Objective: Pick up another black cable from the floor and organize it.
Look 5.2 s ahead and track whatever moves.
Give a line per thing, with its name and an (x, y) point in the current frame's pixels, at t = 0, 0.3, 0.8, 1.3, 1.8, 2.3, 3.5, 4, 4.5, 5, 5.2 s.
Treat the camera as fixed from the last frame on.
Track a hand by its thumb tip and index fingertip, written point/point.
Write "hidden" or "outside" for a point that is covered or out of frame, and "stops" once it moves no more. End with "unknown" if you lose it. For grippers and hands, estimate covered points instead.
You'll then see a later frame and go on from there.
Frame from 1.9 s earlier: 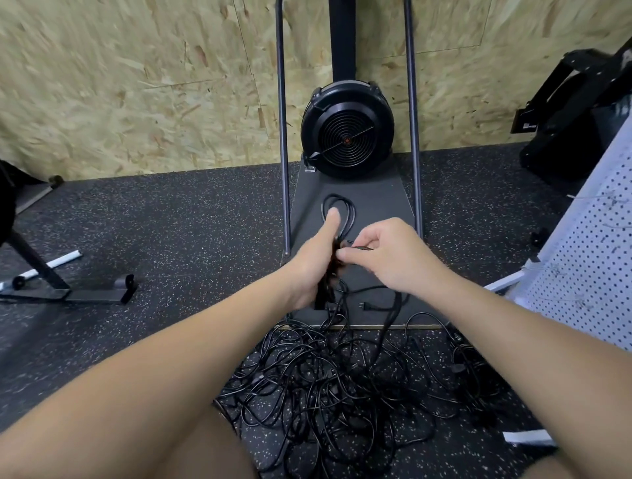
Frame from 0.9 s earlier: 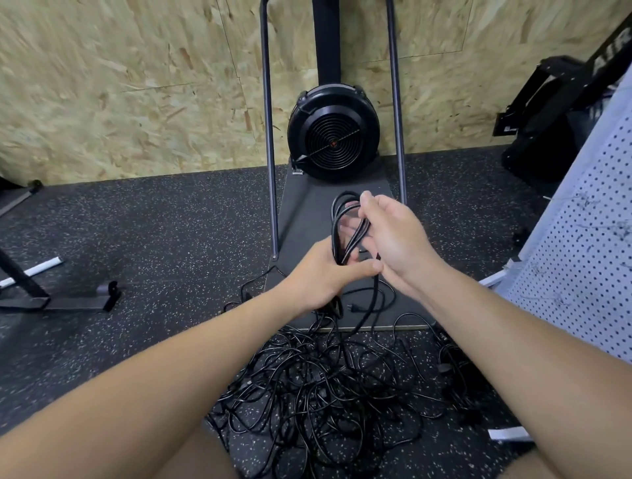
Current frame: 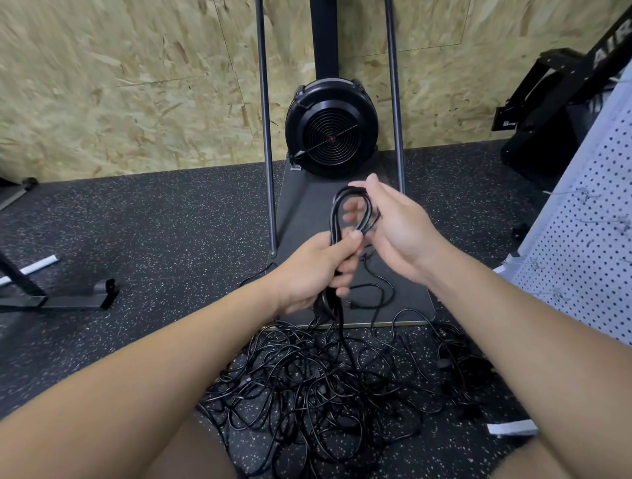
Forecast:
black power cable: (337, 240) (312, 226) (266, 212) (321, 256) (335, 260) (308, 236) (344, 241) (288, 214) (296, 221) (322, 241) (310, 229)
left hand: (358, 234)/(353, 255) (328, 215)/(327, 235) (278, 204)/(279, 219) (327, 225)/(334, 250) (367, 232)/(360, 258) (330, 252)/(314, 248) (366, 235)/(362, 256) (302, 195)/(303, 215) (310, 211)/(300, 237) (333, 213)/(327, 247) (323, 206)/(319, 234)
right hand: (369, 183)/(348, 194) (347, 239)/(328, 251) (345, 323)/(349, 328) (324, 243)/(335, 256) (350, 252)/(375, 262) (362, 240)/(365, 255) (376, 180)/(362, 201) (342, 309)/(342, 298) (326, 252)/(320, 265) (330, 235)/(364, 262) (341, 260)/(359, 279)

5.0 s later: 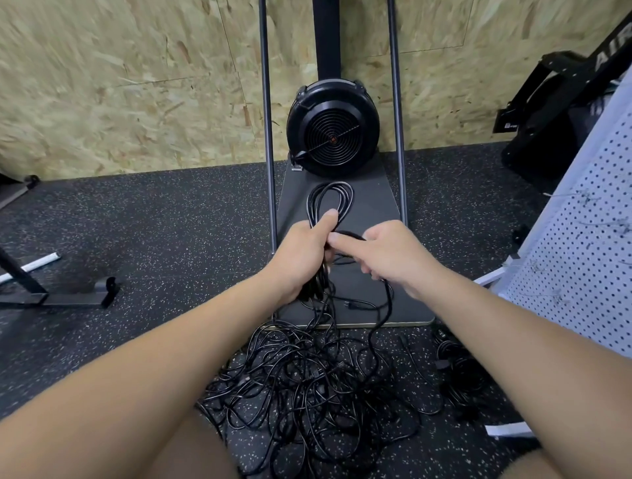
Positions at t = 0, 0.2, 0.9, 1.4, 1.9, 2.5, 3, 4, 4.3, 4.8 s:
black power cable: (323, 240) (311, 229) (329, 247) (340, 256) (352, 258) (356, 266) (359, 261) (281, 212) (279, 216) (326, 252)
left hand: (334, 212)/(327, 246) (324, 206)/(319, 234) (356, 255)/(345, 240) (368, 271)/(358, 259) (378, 275)/(383, 262) (384, 280)/(378, 290) (381, 268)/(391, 281) (296, 204)/(298, 218) (290, 215)/(289, 230) (358, 219)/(346, 257)
right hand: (331, 235)/(364, 262) (341, 259)/(358, 278) (343, 211)/(350, 226) (357, 210)/(354, 214) (354, 199)/(354, 201) (365, 188)/(369, 225) (374, 166)/(374, 205) (353, 302)/(357, 304) (334, 252)/(334, 259) (330, 234)/(368, 248)

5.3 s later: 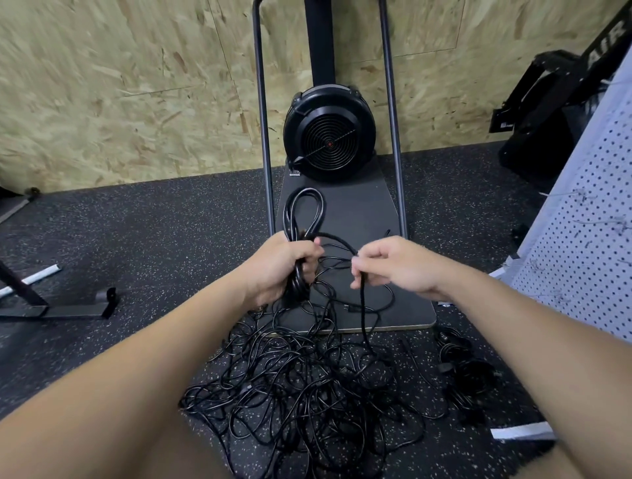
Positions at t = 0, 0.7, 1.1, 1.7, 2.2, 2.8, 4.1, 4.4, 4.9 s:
black power cable: (299, 240) (346, 256) (329, 245) (266, 220) (264, 233) (337, 268) (341, 257) (343, 264) (329, 244)
left hand: (324, 255)/(315, 248) (372, 256)/(373, 267) (353, 235)/(360, 246) (277, 200)/(280, 211) (279, 227)/(275, 241) (370, 285)/(352, 281) (367, 269)/(367, 268) (372, 273)/(367, 286) (352, 232)/(349, 251)
right hand: (353, 263)/(357, 280) (369, 191)/(365, 195) (361, 198)/(343, 209) (334, 299)/(339, 307) (334, 261)/(332, 267) (337, 253)/(377, 253) (361, 204)/(360, 176) (355, 209)/(340, 203) (359, 207)/(338, 221)

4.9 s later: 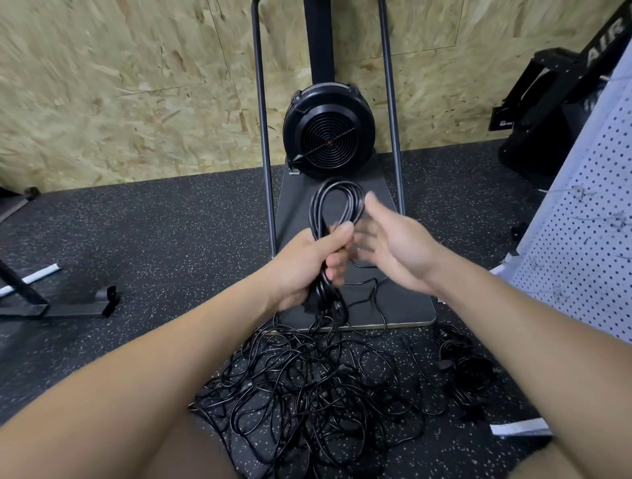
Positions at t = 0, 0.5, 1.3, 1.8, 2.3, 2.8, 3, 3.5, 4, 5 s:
black power cable: (329, 240) (265, 216) (336, 253) (309, 243) (346, 253) (338, 259) (324, 237) (269, 208) (305, 236) (298, 249)
left hand: (351, 228)/(349, 247) (279, 199)/(277, 218) (364, 274)/(360, 268) (330, 256)/(328, 251) (372, 260)/(377, 264) (365, 265)/(367, 260) (349, 238)/(345, 255) (292, 196)/(288, 207) (325, 219)/(323, 243) (321, 277)/(311, 257)
right hand: (358, 204)/(337, 217) (346, 301)/(345, 296) (343, 224)/(360, 247) (361, 214)/(364, 234) (361, 198)/(355, 205) (364, 203)/(342, 191) (362, 221)/(346, 208) (333, 301)/(336, 296) (343, 244)/(343, 253) (355, 226)/(357, 246)

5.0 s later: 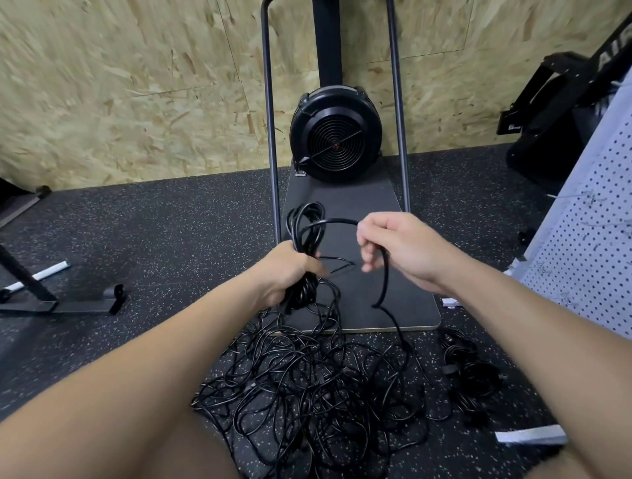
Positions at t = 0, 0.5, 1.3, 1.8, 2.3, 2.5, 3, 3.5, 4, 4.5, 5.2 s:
black power cable: (304, 251) (350, 267) (341, 266) (347, 271) (366, 271) (372, 265) (363, 267) (318, 224) (301, 230) (349, 265) (337, 254)
left hand: (326, 279)/(318, 259) (381, 284)/(374, 286) (360, 285)/(376, 281) (359, 299)/(388, 289) (386, 300)/(396, 293) (395, 290)/(387, 289) (388, 284)/(382, 296) (341, 221)/(334, 240) (317, 229)/(311, 242) (381, 275)/(367, 281) (360, 272)/(366, 273)
right hand: (361, 229)/(363, 249) (377, 217)/(374, 244) (370, 239)/(357, 238) (359, 217)/(342, 214) (363, 209)/(350, 210) (369, 199)/(361, 203) (360, 201)/(355, 214) (347, 248)/(337, 284) (346, 254)/(338, 262) (364, 231)/(367, 249) (365, 227)/(361, 232)

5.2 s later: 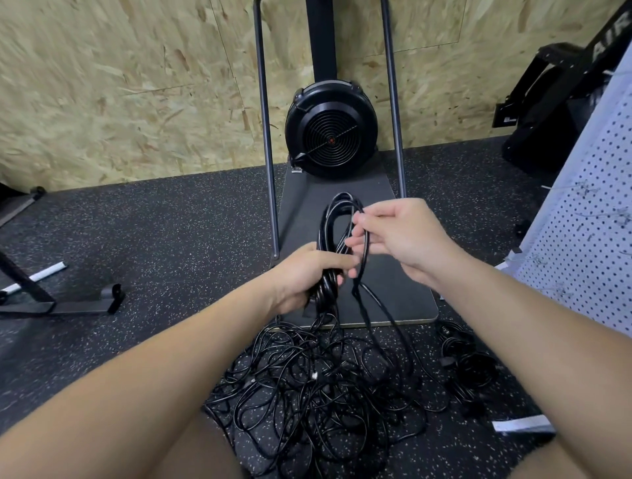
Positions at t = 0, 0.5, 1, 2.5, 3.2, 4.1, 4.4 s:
black power cable: (333, 249) (329, 236) (264, 232) (314, 226) (254, 218) (337, 268) (334, 290)
left hand: (356, 267)/(362, 267) (356, 242)/(349, 250) (286, 236)/(284, 237) (337, 223)/(343, 239) (268, 209)/(260, 213) (351, 306)/(352, 290) (347, 313)/(334, 316)
right hand: (360, 221)/(356, 226) (362, 222)/(360, 206) (400, 221)/(390, 233) (337, 249)/(343, 276) (368, 246)/(374, 257) (335, 245)/(361, 244) (362, 250)/(360, 255)

